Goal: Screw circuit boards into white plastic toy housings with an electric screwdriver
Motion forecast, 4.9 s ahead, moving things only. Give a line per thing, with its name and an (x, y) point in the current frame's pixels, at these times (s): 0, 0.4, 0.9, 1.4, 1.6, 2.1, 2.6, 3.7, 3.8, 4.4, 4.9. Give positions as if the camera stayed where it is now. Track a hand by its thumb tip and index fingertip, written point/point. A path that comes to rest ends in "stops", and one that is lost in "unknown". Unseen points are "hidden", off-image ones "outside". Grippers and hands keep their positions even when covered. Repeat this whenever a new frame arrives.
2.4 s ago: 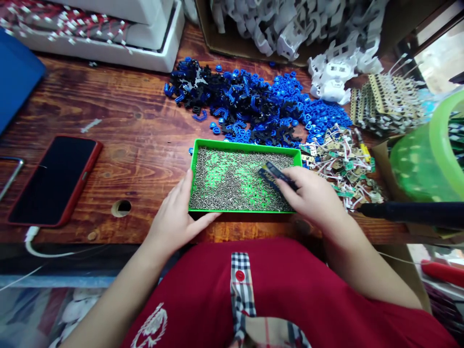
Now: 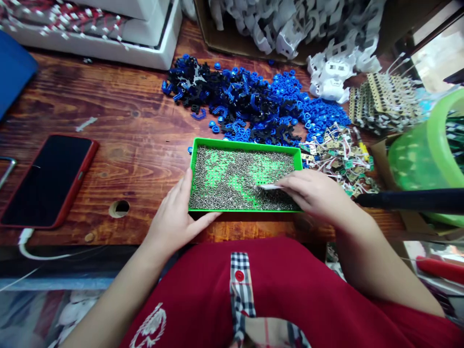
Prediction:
small dark plastic scraper card: (271, 188) (264, 176) (266, 200) (264, 158) (274, 183) (268, 167) (277, 203) (274, 165) (267, 154) (280, 196) (273, 163)
right hand: (287, 190)/(276, 187) (271, 179)/(265, 177) (279, 198)/(267, 198) (271, 164)/(266, 161) (286, 184)/(276, 182) (274, 170)/(270, 169) (288, 205)/(279, 206) (280, 169)/(276, 168) (279, 158)/(273, 156) (292, 197)/(285, 198) (284, 167)/(278, 165)

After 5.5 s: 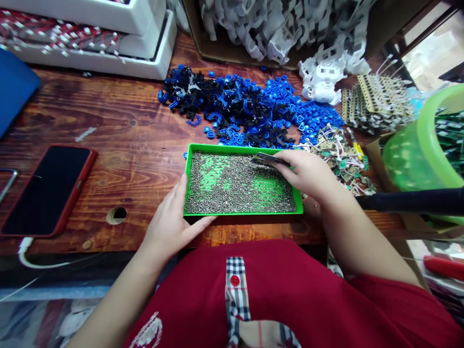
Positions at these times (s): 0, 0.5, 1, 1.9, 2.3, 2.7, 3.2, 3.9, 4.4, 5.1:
small dark plastic scraper card: (268, 159) (251, 197) (268, 184) (261, 190) (265, 186) (241, 178) (271, 190) (277, 198) (268, 168) (271, 157)
right hand: (274, 167)/(271, 164) (264, 201)/(261, 198) (280, 192)/(274, 188) (274, 188)/(264, 188) (273, 187)/(266, 187) (252, 174)/(245, 175) (281, 189)/(275, 190) (290, 200)/(285, 199) (280, 170)/(278, 168) (277, 163)/(274, 159)

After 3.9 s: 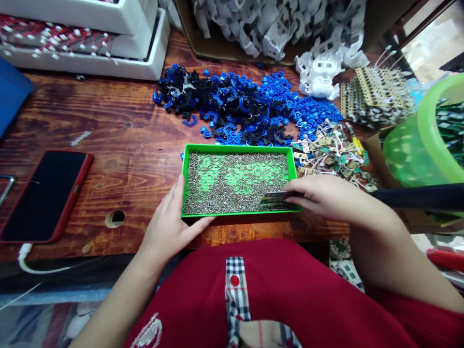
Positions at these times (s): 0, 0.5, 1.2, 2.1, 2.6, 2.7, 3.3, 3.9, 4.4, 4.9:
small dark plastic scraper card: (276, 196) (266, 167) (269, 156) (258, 154) (276, 198) (272, 203) (258, 178) (266, 161) (255, 184) (265, 196)
right hand: (289, 198)/(284, 197) (278, 168)/(276, 166) (275, 161)/(272, 157) (270, 156)/(267, 154) (286, 198)/(281, 198) (283, 199)/(278, 198) (272, 179)/(267, 180) (276, 165)/(272, 163) (267, 188)/(265, 188) (280, 196)/(274, 197)

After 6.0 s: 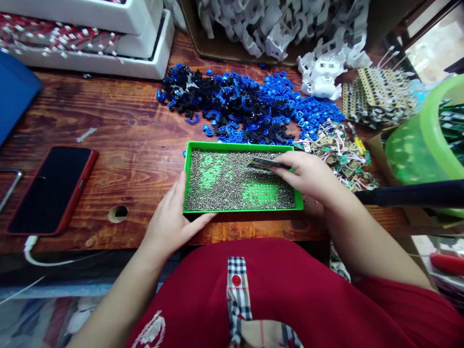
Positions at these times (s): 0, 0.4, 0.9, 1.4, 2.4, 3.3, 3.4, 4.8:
small dark plastic scraper card: (265, 164) (277, 192) (241, 159) (270, 174) (271, 181) (271, 173) (272, 157) (270, 148)
right hand: (271, 169)/(267, 168) (289, 194)/(284, 194) (253, 156)/(250, 155) (285, 175)/(286, 178) (285, 184)/(283, 184) (283, 172)/(282, 172) (281, 161)/(278, 160) (277, 152)/(275, 151)

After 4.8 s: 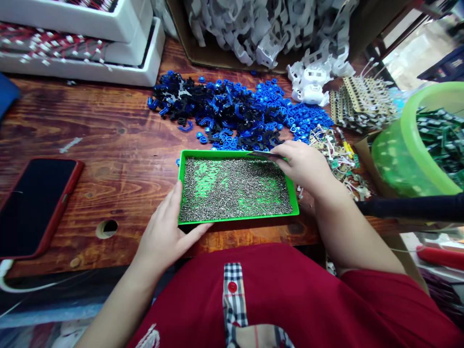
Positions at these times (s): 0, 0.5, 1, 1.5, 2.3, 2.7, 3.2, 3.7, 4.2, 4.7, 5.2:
small dark plastic scraper card: (265, 155) (267, 194) (265, 167) (268, 165) (270, 163) (271, 183) (260, 156) (260, 156) (264, 160) (266, 167) (271, 183)
right hand: (272, 158)/(271, 157) (279, 194)/(280, 196) (275, 169)/(275, 169) (275, 169)/(273, 169) (277, 168)/(276, 167) (282, 186)/(280, 185) (271, 159)/(269, 159) (273, 159)/(270, 160) (275, 161)/(272, 161) (274, 166)/(273, 166) (279, 189)/(285, 193)

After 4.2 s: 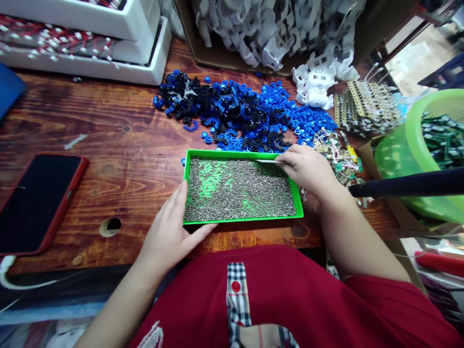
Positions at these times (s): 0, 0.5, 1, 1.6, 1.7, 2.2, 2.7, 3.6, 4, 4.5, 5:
small dark plastic scraper card: (268, 161) (270, 168) (275, 184) (268, 166) (271, 172) (282, 184) (284, 186) (283, 187) (281, 186) (278, 190) (285, 189)
right hand: (279, 162)/(276, 162) (279, 168)/(276, 167) (283, 190)/(288, 194) (280, 170)/(277, 169) (281, 175)/(282, 176) (290, 194)/(295, 199) (290, 196)/(296, 202) (286, 198)/(287, 192) (289, 193)/(295, 200) (281, 200)/(287, 205) (286, 197)/(288, 183)

